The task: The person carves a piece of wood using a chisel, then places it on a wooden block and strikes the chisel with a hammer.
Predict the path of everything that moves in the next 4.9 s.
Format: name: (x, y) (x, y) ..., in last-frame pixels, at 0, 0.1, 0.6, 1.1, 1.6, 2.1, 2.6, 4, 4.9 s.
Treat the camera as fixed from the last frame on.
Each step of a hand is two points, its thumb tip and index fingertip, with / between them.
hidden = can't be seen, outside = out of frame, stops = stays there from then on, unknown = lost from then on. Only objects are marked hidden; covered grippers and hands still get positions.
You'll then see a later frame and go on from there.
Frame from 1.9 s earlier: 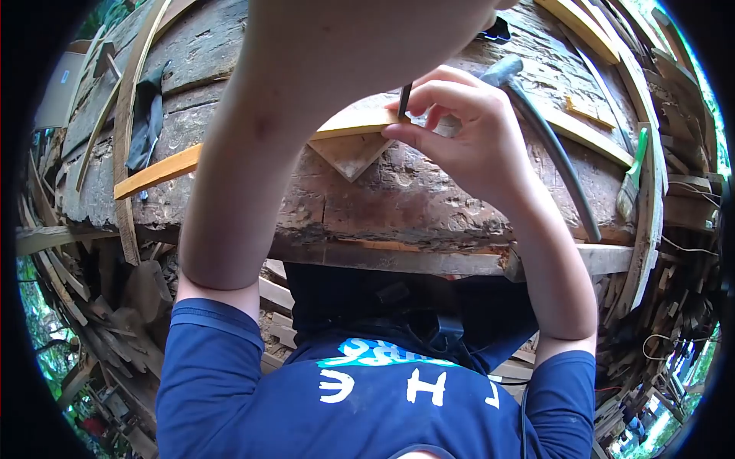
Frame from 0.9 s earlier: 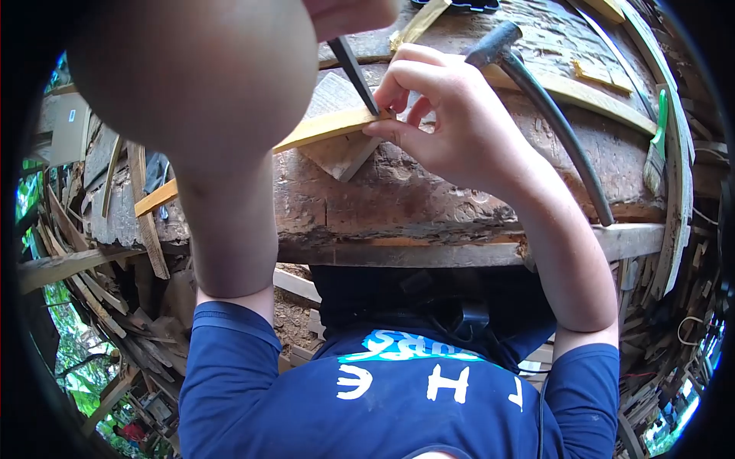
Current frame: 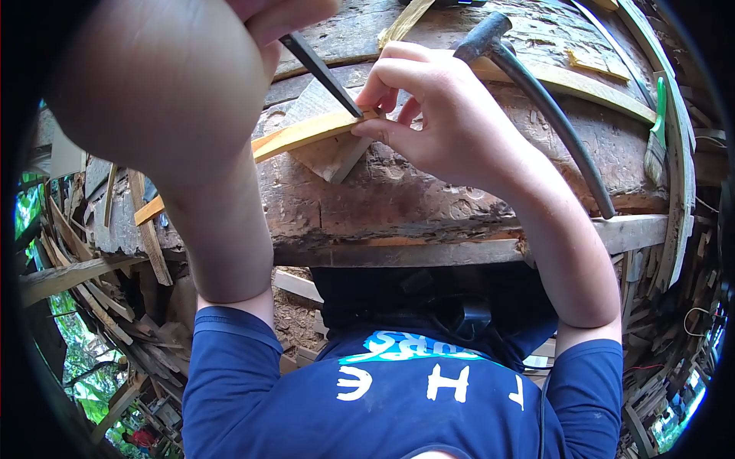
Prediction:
dark-handled metal hammer: (550, 109) (550, 109) (550, 109) (550, 109) (550, 109) (550, 109) (518, 64) hidden (439, 143)
long orange-yellow wood strip: (263, 148) (263, 147) (261, 146) (260, 147) (260, 146) (253, 150) (253, 150) (253, 150) (238, 160)
right hand: (365, 128)/(373, 112) (364, 128)/(374, 111) (366, 127)/(376, 113) (366, 127)/(376, 113) (368, 127)/(376, 111) (379, 131)/(381, 104) (528, 86)/(527, 57) unknown

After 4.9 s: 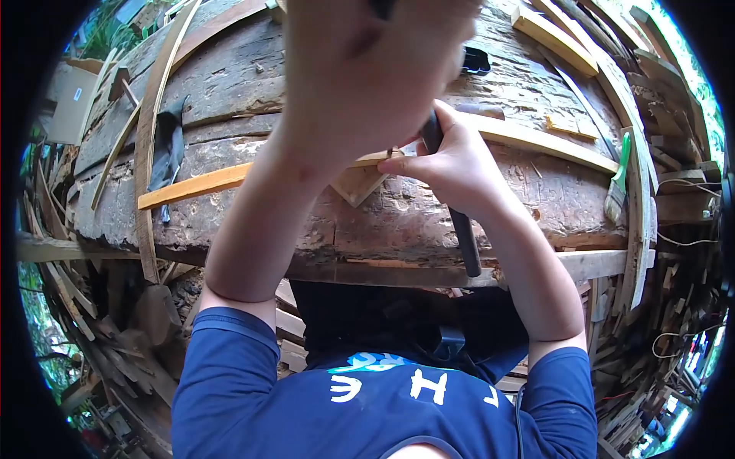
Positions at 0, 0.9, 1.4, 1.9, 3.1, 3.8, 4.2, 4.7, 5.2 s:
dark-handled metal hammer: (447, 184) (451, 157) (447, 155) (448, 156) (448, 158) (450, 158) (471, 140) hidden hidden
wooden-handled chisel: (382, 9) (391, 29) (408, 101) (411, 103) (409, 102) (414, 105) (432, 107) outside outside
long orange-yellow wood strip: (247, 174) (288, 164) (310, 164) (292, 164) (283, 164) (284, 162) (270, 162) stops
right hand: (387, 167)/(413, 135) (399, 168)/(417, 139) (396, 170)/(415, 138) (396, 169)/(416, 147) (397, 169)/(416, 145) (399, 169)/(418, 148) (411, 141)/(432, 135) unknown

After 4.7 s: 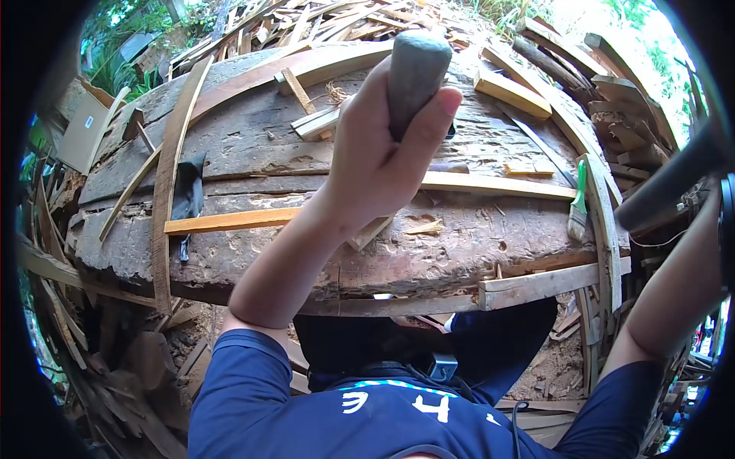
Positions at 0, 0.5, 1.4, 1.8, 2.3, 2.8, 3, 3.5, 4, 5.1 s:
dark-handled metal hammer: (683, 170) (541, 34) (420, 204) (418, 203) (416, 203) (416, 203) (417, 201) (416, 201) (416, 202) (716, 165)
wooden-handled chisel: (408, 103) (418, 105) (396, 127) (343, 166) (337, 183) (324, 177) (343, 168) (366, 164) (400, 147) (410, 95)
long orange-yellow wood strip: (276, 217) (276, 217) (254, 223) (286, 220) (288, 227) (284, 225) (290, 223) (297, 221) (316, 218) (273, 238)
left hand: (453, 102)/(435, 101) (462, 110)/(444, 106) (428, 71)/(421, 95) (267, 106)/(309, 123) (237, 154)/(296, 147) (237, 127)/(281, 127) (271, 113)/(311, 109) (304, 100)/(350, 105) (375, 73)/(411, 94) (453, 89)/(421, 98)
right hand: (586, 47)/(574, 66) (593, 66)/(574, 70) (389, 211)/(399, 187) (389, 216)/(399, 195) (388, 217)/(398, 197) (388, 217)/(398, 197) (391, 210)/(399, 198) (389, 212)/(400, 200) (389, 214)/(399, 199) (556, 40)/(544, 57)

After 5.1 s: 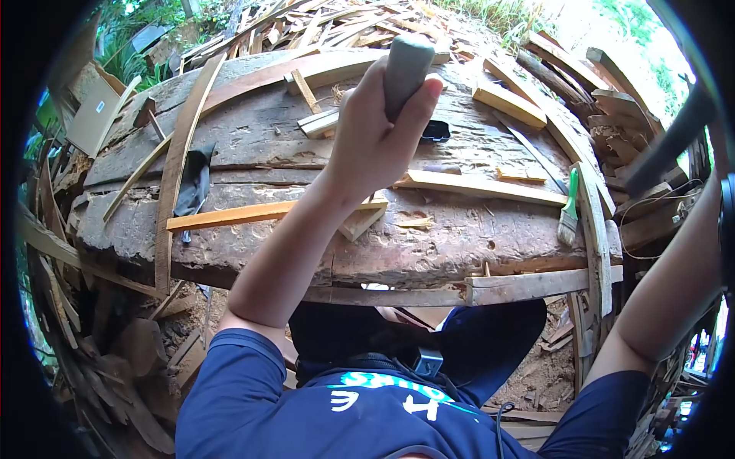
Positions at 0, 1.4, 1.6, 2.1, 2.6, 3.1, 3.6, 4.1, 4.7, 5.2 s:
dark-handled metal hammer: (678, 135) (409, 212) (410, 209) (417, 220) (415, 221) (418, 220) (419, 227) (416, 211) (416, 213) (413, 218)
wooden-handled chisel: (401, 94) (297, 163) (295, 164) (285, 167) (289, 172) (290, 170) (291, 167) (294, 166) (295, 164) (293, 174)
long orange-yellow wood strip: (276, 210) (301, 205) (303, 205) (308, 206) (297, 207) (302, 206) (304, 208) (294, 207) stops
left hand: (437, 89)/(411, 97) (237, 116)/(260, 128) (233, 120)/(256, 132) (230, 120)/(248, 134) (238, 120)/(246, 147) (235, 123)/(252, 136) (232, 123)/(256, 134) (231, 124)/(254, 130) (229, 124)/(252, 128) (222, 137)/(245, 143)
right hand: (512, 42)/(511, 59) (377, 195)/(392, 192) (377, 195)/(392, 192) (381, 202)/(387, 205) (379, 200)/(386, 205) (384, 197)/(388, 199) (380, 198)/(389, 198) (379, 197)/(394, 198) (379, 198)/(394, 197) (383, 209)/(386, 188)

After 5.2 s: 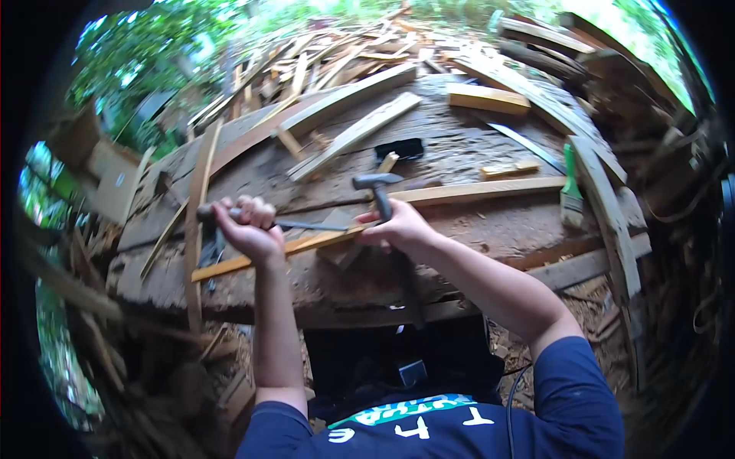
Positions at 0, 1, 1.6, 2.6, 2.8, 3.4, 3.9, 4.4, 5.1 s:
dark-handled metal hammer: (394, 239) (401, 254) (395, 258) (394, 250) (389, 240) (397, 227) (385, 226) (384, 225) (387, 233)
wooden-handled chisel: (273, 221) (297, 242) (297, 236) (284, 232) (285, 218) (311, 170) (313, 191) (316, 197) hidden
long orange-yellow wood strip: (288, 248) (295, 251) (288, 250) (269, 260) (280, 256) (313, 236) (290, 242) (292, 241) (299, 239)
left hand: (212, 203)/(230, 205) (236, 220)/(255, 226) (228, 226)/(247, 224) (242, 203)/(268, 221) (244, 183)/(263, 201) (283, 135)/(303, 135) (275, 113)/(302, 135) (285, 110)/(298, 119) (345, 143)/(347, 153)
right hand: (361, 236)/(365, 216) (364, 232)/(376, 228) (363, 237)/(374, 241) (357, 232)/(372, 226) (354, 226)/(358, 210) (368, 222)/(384, 205) (357, 223)/(373, 208) stops

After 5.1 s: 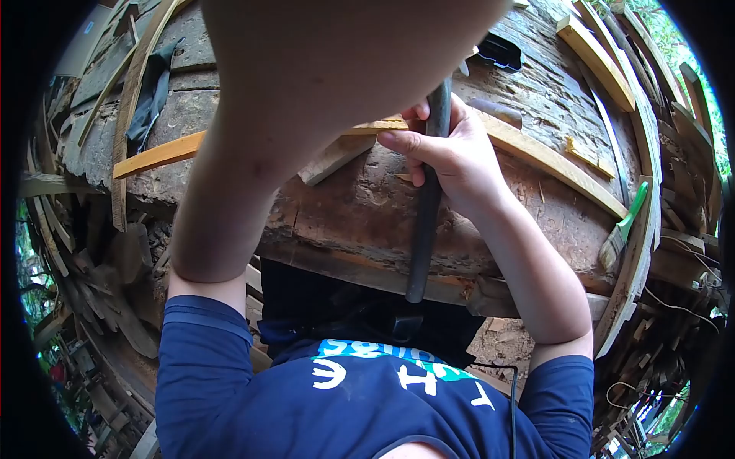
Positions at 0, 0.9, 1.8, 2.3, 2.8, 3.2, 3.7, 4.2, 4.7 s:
dark-handled metal hammer: (432, 178) (432, 174) (431, 169) (433, 164) hidden hidden hidden (571, 127) (571, 127)
wooden-handled chisel: hidden (375, 119) (389, 110) outside hidden hidden hidden hidden hidden
long orange-yellow wood strip: (262, 134) (266, 135) (268, 132) (265, 130) (169, 159) stops
left hand: outside/(526, 9) outside outside outside unknown

